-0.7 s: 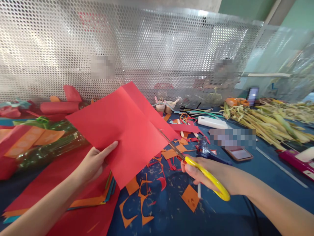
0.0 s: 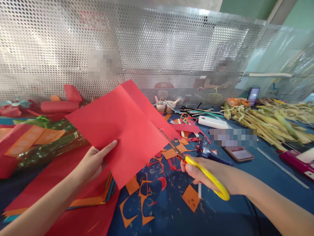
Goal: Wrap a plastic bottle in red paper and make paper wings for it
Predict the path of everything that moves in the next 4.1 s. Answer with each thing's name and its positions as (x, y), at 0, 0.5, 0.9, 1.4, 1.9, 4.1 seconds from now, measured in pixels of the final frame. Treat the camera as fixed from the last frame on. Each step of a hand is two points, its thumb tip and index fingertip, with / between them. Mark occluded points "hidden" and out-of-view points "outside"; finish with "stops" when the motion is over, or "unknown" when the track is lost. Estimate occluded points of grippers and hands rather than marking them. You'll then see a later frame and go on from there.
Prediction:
red paper sheet: (122, 130) (122, 130) (122, 131) (122, 131) (123, 131) (129, 135)
left hand: (119, 142)/(117, 134) (118, 141)/(116, 134) (117, 141)/(114, 133) (117, 141)/(114, 132) (117, 140)/(114, 133) (122, 145)/(124, 141)
right hand: (184, 167)/(185, 176) (183, 163)/(191, 177) (182, 158)/(188, 173) (181, 157)/(189, 171) (179, 159)/(188, 168) (184, 163)/(187, 175)

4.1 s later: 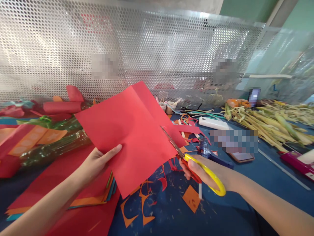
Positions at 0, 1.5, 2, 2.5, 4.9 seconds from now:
red paper sheet: (130, 136) (130, 134) (136, 145) (136, 145) (143, 156)
left hand: (124, 145)/(126, 141) (123, 143)/(124, 140) (129, 148)/(130, 143) (129, 149)/(131, 143) (134, 156)/(135, 151)
right hand: (185, 163)/(187, 175) (182, 160)/(187, 168) (186, 161)/(187, 178) (185, 159)/(189, 179) (184, 159)/(187, 177)

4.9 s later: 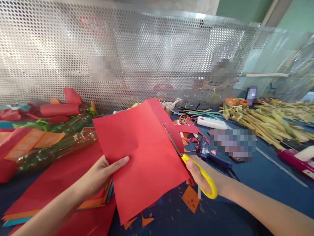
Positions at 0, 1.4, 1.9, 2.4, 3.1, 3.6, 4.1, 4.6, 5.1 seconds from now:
red paper sheet: (141, 157) (144, 162) (145, 163) (145, 163) (145, 163) (152, 170) stops
yellow and red scissors: (185, 159) (185, 159) (185, 158) (185, 157) (185, 156) (188, 154) stops
left hand: (132, 158)/(134, 153) (134, 160)/(136, 154) (135, 162)/(138, 157) (136, 162)/(138, 158) (136, 162)/(138, 158) (141, 168)/(142, 165) (141, 169)/(143, 164) stops

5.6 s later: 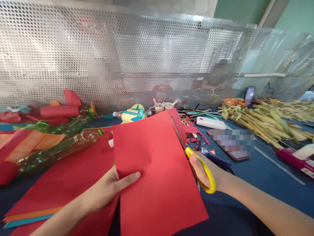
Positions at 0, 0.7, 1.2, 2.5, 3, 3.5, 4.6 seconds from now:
yellow and red scissors: (189, 152) (189, 150) (189, 150) (186, 148) (185, 148) (184, 148) (182, 179)
left hand: (143, 173)/(145, 166) (145, 175)/(147, 166) (145, 174)/(148, 168) (147, 173)/(150, 170) (146, 169)/(149, 164) (147, 170)/(151, 167) (151, 183)/(154, 176)
right hand: (187, 154)/(185, 171) (186, 151)/(185, 165) (186, 151)/(184, 167) (180, 146)/(185, 164) unknown

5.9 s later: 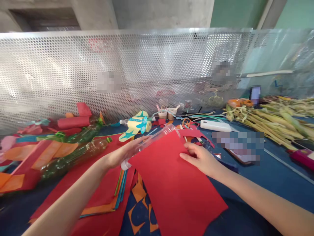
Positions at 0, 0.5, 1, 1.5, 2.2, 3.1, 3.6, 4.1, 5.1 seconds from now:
red paper sheet: (177, 180) (179, 177) (181, 176) (189, 184) (191, 184) (178, 135) (174, 127) (176, 134) (181, 129)
clear plastic bottle: (150, 142) (148, 141) (135, 163) (135, 161) (135, 158) (175, 124) (182, 144) (190, 152) (181, 142)
left hand: (142, 140)/(152, 136) (136, 140)/(149, 139) unknown
right hand: (179, 154)/(179, 152) (182, 149)/(181, 148) (185, 145)/(184, 136) (187, 144)/(184, 139) (188, 140)/(186, 136) (185, 159)/(176, 144) (184, 183)/(166, 148) (184, 176)/(171, 154) (191, 157)/(177, 142)

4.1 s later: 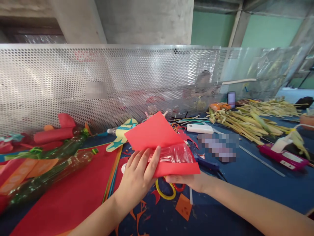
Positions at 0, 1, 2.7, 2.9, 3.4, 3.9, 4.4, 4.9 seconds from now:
red paper sheet: (159, 141) (165, 135) (144, 177) (144, 180) (146, 195) (144, 189) (146, 185) (148, 184)
clear plastic bottle: (167, 156) (166, 145) (145, 181) (145, 183) (148, 186) hidden hidden hidden
left hand: (158, 169)/(159, 147) (152, 164)/(152, 144) unknown
right hand: (166, 180)/(156, 160) (173, 161)/(162, 148) (163, 188)/(158, 171) (161, 189)/(157, 176) (161, 189)/(159, 178) (162, 187)/(154, 184) (161, 177)/(156, 177) (166, 183)/(158, 182)

